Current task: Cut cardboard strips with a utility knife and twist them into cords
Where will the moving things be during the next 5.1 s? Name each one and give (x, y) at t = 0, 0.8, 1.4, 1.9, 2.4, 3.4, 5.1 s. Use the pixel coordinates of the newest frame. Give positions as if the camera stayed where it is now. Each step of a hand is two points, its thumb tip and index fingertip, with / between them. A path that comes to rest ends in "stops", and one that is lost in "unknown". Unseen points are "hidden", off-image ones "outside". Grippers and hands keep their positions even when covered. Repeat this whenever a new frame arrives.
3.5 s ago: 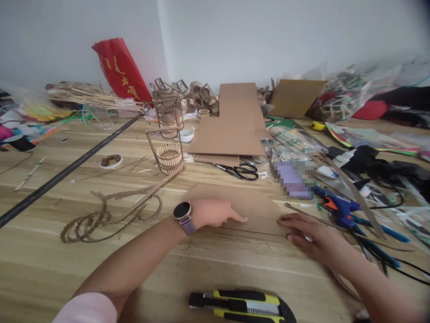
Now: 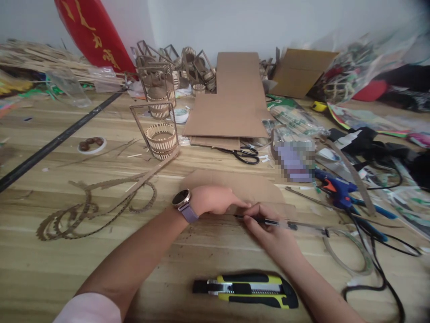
black and clear pen: (267, 222) (295, 221) (299, 227) (271, 225) (358, 237) (268, 220) (215, 220)
left hand: (224, 204)/(249, 208) (223, 203)/(250, 209) (224, 204)/(249, 208) (224, 203)/(248, 208) (224, 204)/(249, 208) (198, 204)/(220, 207) (197, 201)/(212, 208)
right hand: (245, 216)/(246, 222) (271, 215)/(275, 224) (277, 219)/(279, 225) (252, 222)/(249, 222) (320, 225)/(321, 227) (245, 216)/(238, 213) (193, 216)/(188, 215)

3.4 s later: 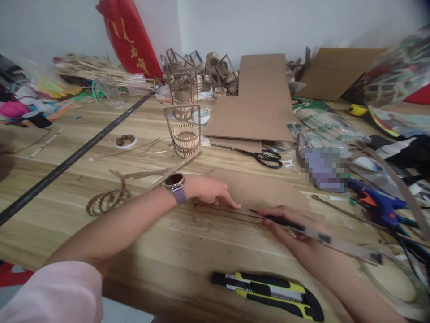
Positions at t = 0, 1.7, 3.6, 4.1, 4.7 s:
black and clear pen: (292, 225) (235, 218) (246, 221) (293, 216) (270, 212)
left hand: (216, 202)/(238, 208) (216, 200)/(230, 208) (216, 203)/(228, 212) (217, 203)/(237, 209) (216, 203)/(236, 211)
right hand: (267, 218)/(259, 214) (213, 212)/(208, 211) (226, 217)/(218, 215) (269, 215)/(267, 219) (244, 219)/(237, 217)

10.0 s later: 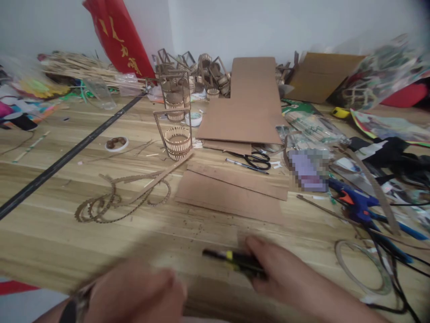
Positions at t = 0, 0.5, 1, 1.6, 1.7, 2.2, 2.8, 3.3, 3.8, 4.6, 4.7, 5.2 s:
yellow and black utility knife: (241, 261) (254, 225) (254, 229) (237, 204) (235, 204) (231, 205) (223, 203) (224, 206) (228, 206) (239, 209) (239, 209) (242, 209)
right hand: (251, 277)/(246, 263) (244, 207)/(242, 216) (243, 216)/(239, 217) (235, 208)/(239, 210) (233, 209)/(237, 210) (231, 210)/(236, 208) (238, 206)/(234, 209) (244, 207)/(235, 210) (247, 209)/(240, 211) (260, 206)/(250, 213) (260, 206)/(252, 213) (263, 207)/(255, 213)

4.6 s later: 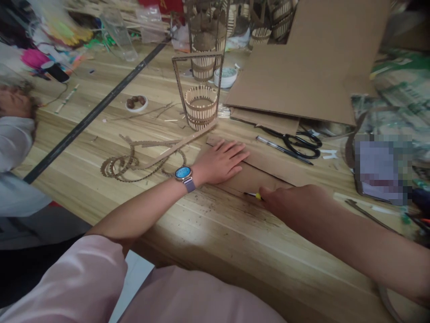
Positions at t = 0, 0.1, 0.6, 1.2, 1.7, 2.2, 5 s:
yellow and black utility knife: (259, 196) (260, 196) (264, 198) (270, 202) (278, 205) (285, 209) (329, 228)
right hand: (289, 201)/(273, 204) (289, 201)/(274, 205) (293, 202)/(278, 206) (299, 206)/(287, 210) (303, 208)/(292, 211) (303, 209)/(298, 212) (332, 229)/(328, 225)

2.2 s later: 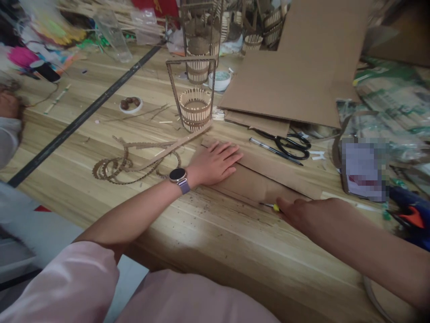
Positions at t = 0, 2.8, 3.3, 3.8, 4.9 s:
yellow and black utility knife: (277, 208) (318, 226) (333, 227) (350, 228) hidden
right hand: (293, 208)/(289, 211) (320, 227)/(317, 223) unknown

